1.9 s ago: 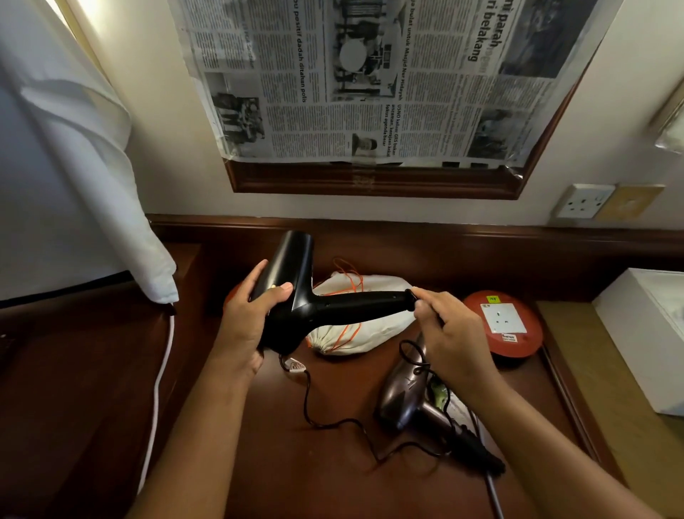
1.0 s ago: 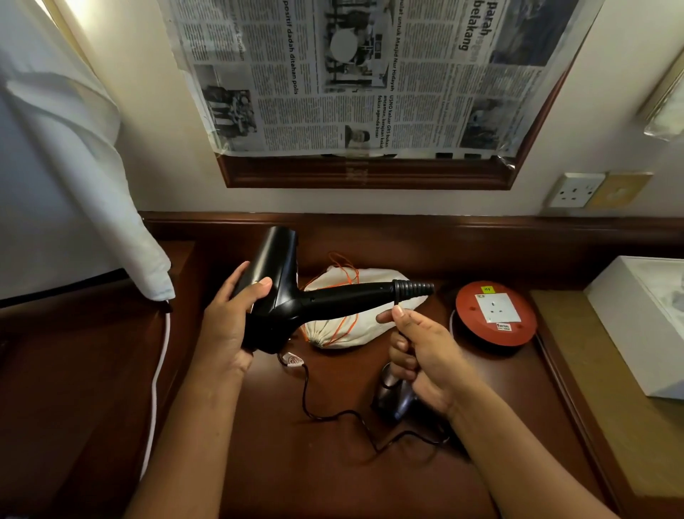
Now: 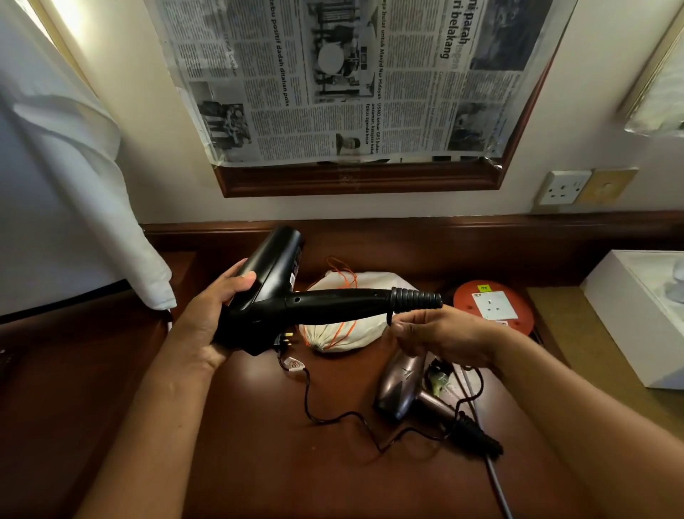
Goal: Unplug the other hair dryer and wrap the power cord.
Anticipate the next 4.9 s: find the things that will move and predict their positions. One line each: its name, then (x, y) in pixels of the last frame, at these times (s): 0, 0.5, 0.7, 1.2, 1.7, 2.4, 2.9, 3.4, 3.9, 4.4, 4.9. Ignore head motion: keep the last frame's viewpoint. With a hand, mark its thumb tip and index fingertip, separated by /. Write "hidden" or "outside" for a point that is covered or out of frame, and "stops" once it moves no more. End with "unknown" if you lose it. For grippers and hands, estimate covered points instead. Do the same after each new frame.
black hair dryer with power cord: (274, 304) (293, 312) (293, 312) (296, 311) (293, 305) (294, 300) (289, 300) (289, 305) (291, 313) (302, 316) (297, 311)
left hand: (255, 280)/(265, 259) (278, 292)/(282, 265) (280, 294)/(281, 266) (284, 289)/(277, 262) (280, 282)/(271, 262) (277, 278)/(266, 261) (269, 275)/(263, 259) (272, 279)/(276, 264) (274, 288)/(288, 268) (305, 300)/(287, 267) (295, 293)/(278, 260)
right hand: (387, 330)/(389, 348) (413, 331)/(409, 342) (403, 313)/(420, 321) (401, 285)/(400, 286) (406, 289)/(402, 297) (408, 311)/(404, 302) (401, 312)/(400, 353) (406, 329)/(403, 331) (411, 317)/(409, 321) (408, 298)/(406, 302) (400, 289)/(395, 292)

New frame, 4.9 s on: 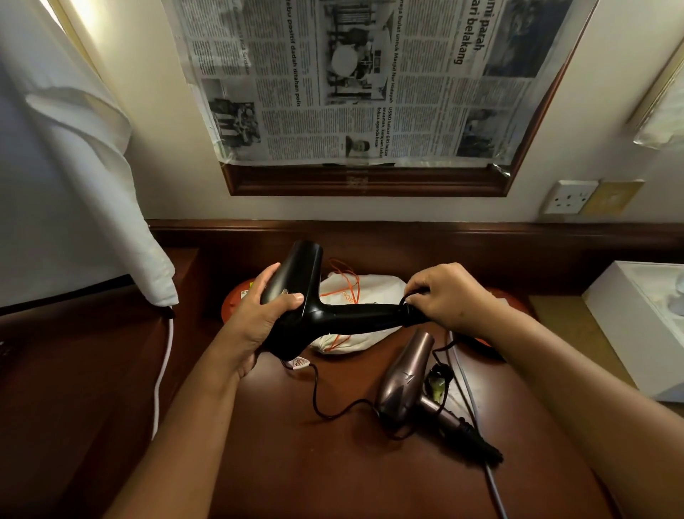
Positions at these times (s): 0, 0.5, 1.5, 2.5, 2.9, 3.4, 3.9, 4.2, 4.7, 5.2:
black hair dryer with power cord: (303, 312) (303, 308) (300, 303) (289, 311) (282, 317) (292, 328) (288, 320) (276, 314) (278, 311) (287, 321)
left hand: (302, 294)/(285, 261) (296, 287)/(278, 256) (286, 284)/(275, 263) (273, 291)/(281, 266) (272, 301)/(283, 274) (285, 309)/(286, 276) (282, 299)/(270, 269) (264, 295)/(250, 269) (260, 291)/(250, 273) (275, 304)/(281, 295)
right hand: (408, 294)/(401, 297) (408, 295)/(405, 303) (405, 322)/(402, 353) (404, 330)/(398, 331) (388, 303)/(405, 319) (390, 303)/(414, 318) (384, 309)/(397, 316) (385, 314)/(393, 329) (383, 340)/(367, 342) (379, 337)/(379, 344)

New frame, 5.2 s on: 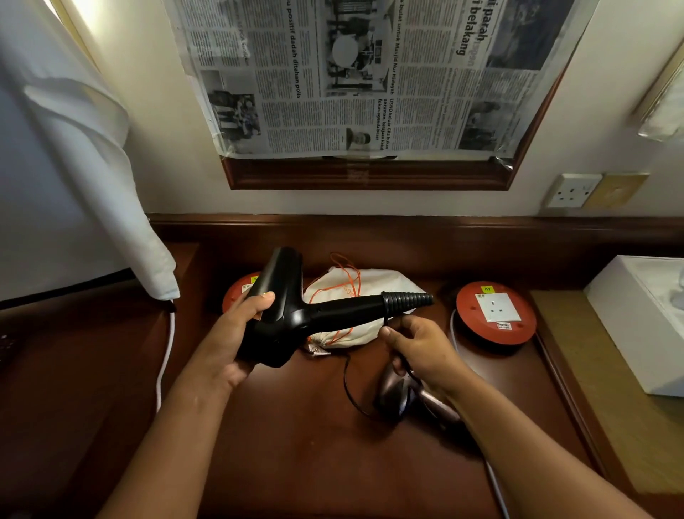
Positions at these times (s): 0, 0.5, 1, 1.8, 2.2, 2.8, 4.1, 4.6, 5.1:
black hair dryer with power cord: (287, 315) (283, 309) (279, 313) (279, 318) (282, 316) (288, 308) (277, 304) stops
left hand: (275, 298)/(281, 288) (269, 289)/(285, 290) (266, 290)/(280, 291) (265, 300)/(287, 293) (272, 295)/(282, 279) (278, 285)/(275, 265) (261, 281)/(273, 280) (261, 278)/(276, 280) (258, 274)/(277, 279)
right hand: (379, 330)/(380, 337) (380, 313)/(374, 345) (386, 324)/(394, 335) (388, 283)/(405, 278) (394, 284)/(397, 279) (398, 315)/(405, 321) (381, 325)/(383, 360) (376, 333)/(368, 341) (373, 313)/(366, 333)

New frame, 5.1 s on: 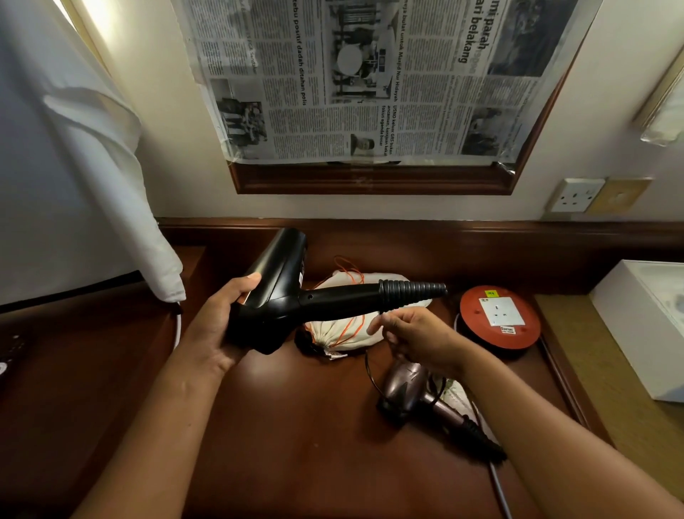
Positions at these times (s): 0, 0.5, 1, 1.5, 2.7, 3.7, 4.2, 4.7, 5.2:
black hair dryer with power cord: (279, 302) (287, 305) (287, 322) (293, 317) (298, 301) (293, 313) (293, 325) (296, 328) (288, 315)
white bag with orange drawstring: (359, 320) (359, 320) (359, 320) (359, 320) (359, 320) (359, 320) (372, 315) (361, 326) (361, 326)
left hand: (265, 276)/(283, 280) (268, 282)/(288, 285) (277, 302)/(283, 285) (299, 296)/(288, 278) (287, 280)/(282, 269) (283, 287)/(294, 294) (286, 297)/(292, 298) (295, 299)/(287, 285) (279, 290)/(267, 276)
right hand: (376, 315)/(370, 334) (405, 314)/(397, 317) (390, 302)/(386, 298) (385, 302)/(379, 299) (388, 327)/(367, 350) (390, 339)/(386, 348) (388, 320)/(403, 327) (387, 313)/(381, 310) (390, 327)/(374, 312)

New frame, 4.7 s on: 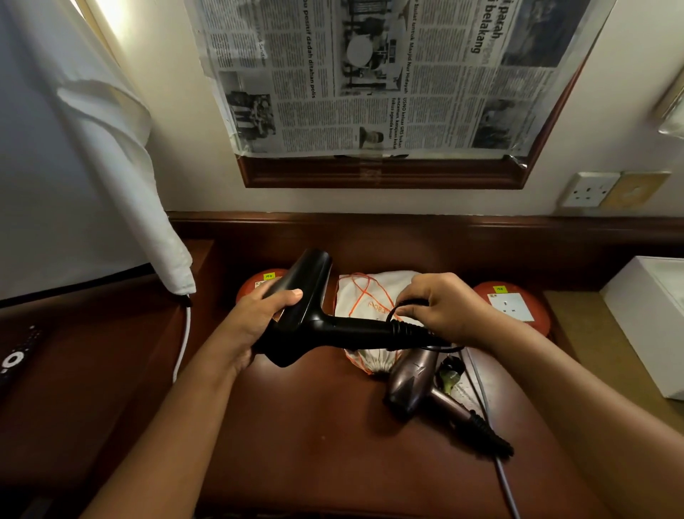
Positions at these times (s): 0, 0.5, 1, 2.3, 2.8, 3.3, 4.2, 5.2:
black hair dryer with power cord: (305, 321) (296, 308) (294, 310) (280, 312) (289, 306) (300, 291) (296, 280) (269, 267)
left hand: (304, 292)/(295, 278) (288, 284)/(275, 269) (282, 284)/(279, 275) (266, 285)/(284, 288) (280, 282)/(287, 271) (295, 268)/(287, 259) (291, 254)/(290, 253) (251, 239)/(273, 248)
right hand: (395, 307)/(389, 304) (398, 322)/(383, 306) (379, 340)/(367, 362) (370, 297)/(384, 308) (371, 262)/(368, 259) (380, 273)/(374, 271) (385, 297)/(385, 347) (366, 285)/(349, 302)

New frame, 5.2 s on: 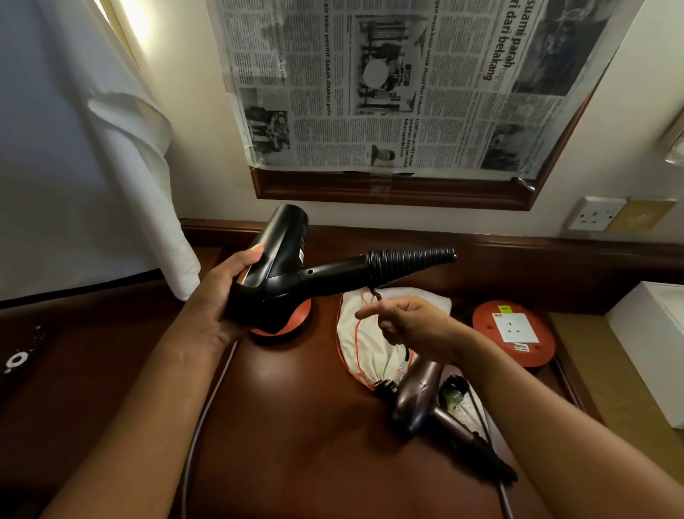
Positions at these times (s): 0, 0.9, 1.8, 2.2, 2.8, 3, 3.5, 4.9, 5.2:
black hair dryer with power cord: (280, 278) (305, 304) (306, 294) (311, 296) (310, 298) (312, 301) (313, 307) (320, 299) (324, 295)
left hand: (265, 250)/(285, 260) (302, 272)/(301, 264) (298, 267)/(285, 256) (306, 271)/(297, 262) (300, 268)/(307, 270) (300, 273)/(309, 277) (302, 275)/(314, 286) (317, 273)/(302, 261) (319, 269)/(306, 261)
right hand: (375, 301)/(357, 317) (403, 261)/(403, 263) (402, 305)/(399, 320) (386, 332)/(391, 353) (388, 343)/(378, 353) (394, 333)/(391, 344) (413, 328)/(412, 333) (411, 305)/(400, 313) (409, 331)/(402, 325)

